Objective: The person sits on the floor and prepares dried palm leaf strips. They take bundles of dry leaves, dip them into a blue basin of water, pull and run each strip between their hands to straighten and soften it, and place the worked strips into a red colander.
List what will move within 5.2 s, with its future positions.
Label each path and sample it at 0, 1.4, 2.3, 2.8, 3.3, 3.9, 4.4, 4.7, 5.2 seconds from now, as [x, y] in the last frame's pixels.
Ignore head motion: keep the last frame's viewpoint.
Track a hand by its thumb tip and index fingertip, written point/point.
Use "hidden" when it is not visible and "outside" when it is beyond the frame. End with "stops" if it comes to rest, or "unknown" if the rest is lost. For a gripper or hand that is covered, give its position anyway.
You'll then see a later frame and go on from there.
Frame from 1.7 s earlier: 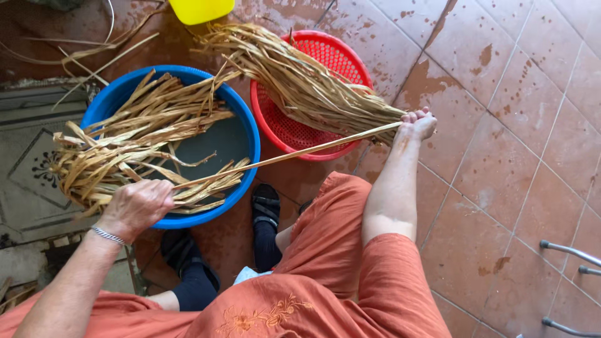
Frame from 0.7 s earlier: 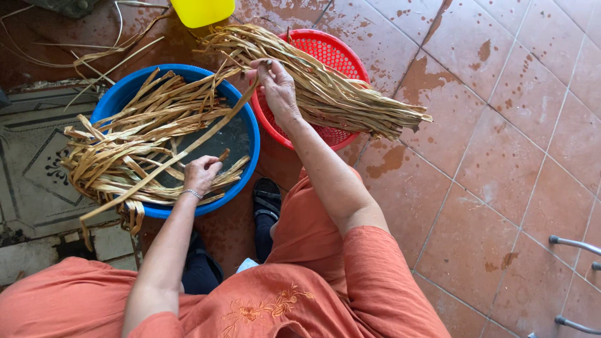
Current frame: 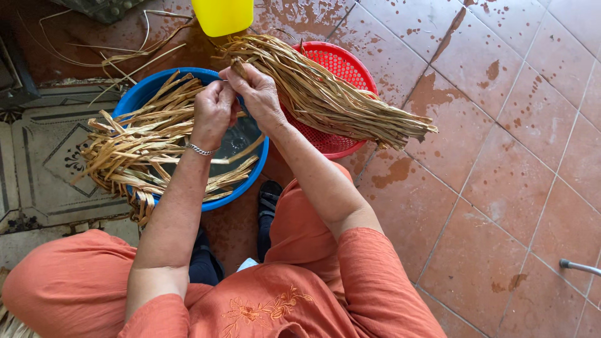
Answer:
bunch of dried palm leaf strips: [246, 150] [271, 123] [279, 125] [257, 124] [254, 120] [201, 103] [249, 116] [258, 109] [285, 104]
left hand: [231, 84]/[237, 95] [271, 138]/[266, 143] [196, 183]/[191, 187] [225, 165]/[221, 171] [233, 134]/[233, 134] [244, 56]/[251, 63] [294, 73]/[293, 77] [300, 92]/[297, 95] [297, 131]/[290, 140]
right hand: [230, 72]/[221, 77] [341, 49]/[334, 48] [398, 65]/[390, 62] unknown

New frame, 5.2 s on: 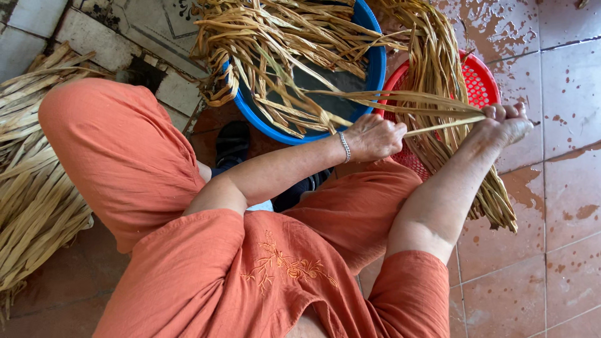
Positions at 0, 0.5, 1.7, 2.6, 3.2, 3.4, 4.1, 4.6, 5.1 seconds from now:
bunch of dried palm leaf strips: [404, 105] [410, 123] [393, 129] [367, 108] [357, 89] [358, 79] [409, 104] [416, 104] [411, 116]
left hand: [397, 141]/[383, 143] [355, 152]/[346, 153] [292, 94]/[284, 95] [294, 124]/[292, 121] [324, 76]/[324, 72] [344, 79]/[345, 63] [486, 56]/[480, 50] [447, 123]/[435, 122] [377, 145]/[369, 145]
right hand: [524, 107]/[523, 104] [533, 149]/[530, 143] [563, 200]/[558, 201] [429, 67]/[423, 63] [372, 52]/[372, 57] [372, 44]/[373, 51] [510, 47]/[495, 34] [537, 90]/[531, 94] [540, 119]/[535, 123]

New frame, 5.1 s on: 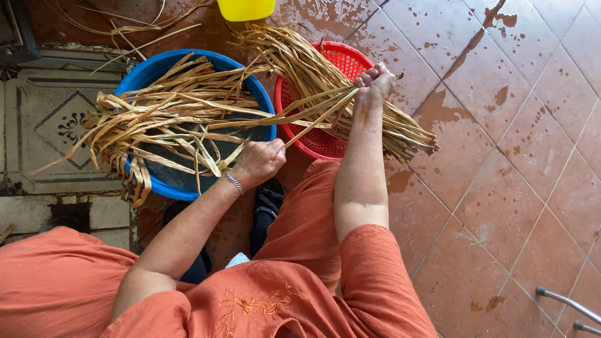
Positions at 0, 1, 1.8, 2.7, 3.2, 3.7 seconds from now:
bunch of dried palm leaf strips: [296, 113] [307, 127] [297, 113] [267, 107] [244, 102] [259, 76]
left hand: [283, 149]/[279, 153] [241, 185]/[238, 183] [221, 154]/[223, 131] [244, 155]/[245, 154] [233, 67]/[240, 76] [252, 82]/[255, 96]
right hand: [384, 60]/[382, 66] [428, 105]/[426, 107] [384, 61]/[375, 58] unknown

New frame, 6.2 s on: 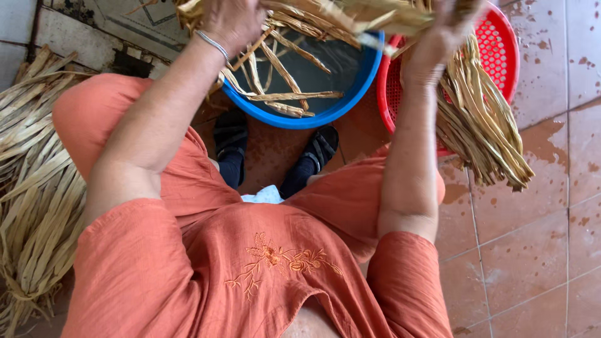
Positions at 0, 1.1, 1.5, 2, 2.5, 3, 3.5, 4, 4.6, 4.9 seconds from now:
bunch of dried palm leaf strips: [362, 17] [354, 19] [380, 33] [335, 10] [362, 17] [362, 24] [413, 86] [455, 123] [467, 73] [467, 73]
dried palm leaf strip: hidden hidden hidden hidden hidden hidden hidden hidden [300, 102] [314, 82]
right hand: [457, 1]/outside outside outside [328, 37]/outside [410, 2]/[417, 12] [447, 29]/[452, 34] [586, 121]/[551, 113] [525, 190]/[509, 180] [538, 169]/[549, 185] [472, 73]/[469, 71]

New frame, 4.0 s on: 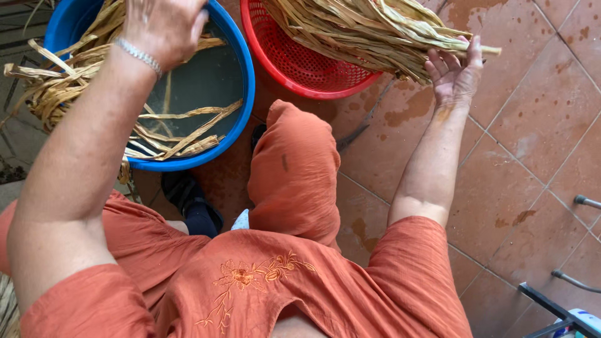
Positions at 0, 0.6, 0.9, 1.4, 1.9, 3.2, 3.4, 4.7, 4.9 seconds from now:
bunch of dried palm leaf strips: [376, 23] outside stops
dried palm leaf strip: hidden [224, 109] [214, 85] [221, 96] [206, 42] [188, 24] [227, 7] [283, 44] [289, 47]
left hand: [199, 25]/[193, 16] [226, 116]/[213, 103] [216, 84]/[213, 85] [228, 80]/[227, 77] [206, 39]/[194, 20] outside outside/[235, 0] [210, 105]/[203, 114] [208, 107]/[201, 119]
right hand: [478, 38]/[460, 41] [476, 9]/[499, 16] outside [235, 37]/[239, 36] [216, 32]/[222, 40] outside outside outside outside

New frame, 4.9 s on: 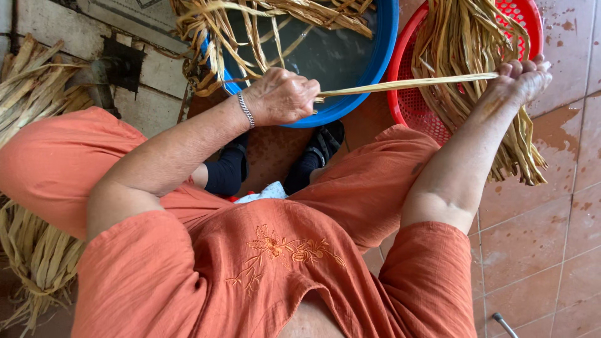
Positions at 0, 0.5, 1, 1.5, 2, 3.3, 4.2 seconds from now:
dried palm leaf strip: [399, 84] [378, 84] [349, 44] [328, 61] [355, 53] [369, 36] [386, 50]
dried palm leaf strip: hidden [279, 83] [279, 83] [291, 58] [338, 37] [417, 88] [361, 70]
left hand: [309, 94]/[296, 100] [255, 71]/[243, 78] [267, 56]/[272, 53] [324, 64]/[322, 65] [394, 6]/[391, 19] [361, 99]/[352, 104] [236, 35]/[243, 10]
right hand: [551, 59]/[547, 49] [565, 91]/[562, 78] [486, 21]/[475, 22] [401, 7]/[387, 15] outside [554, 43]/[557, 32] [524, 31]/[521, 38]

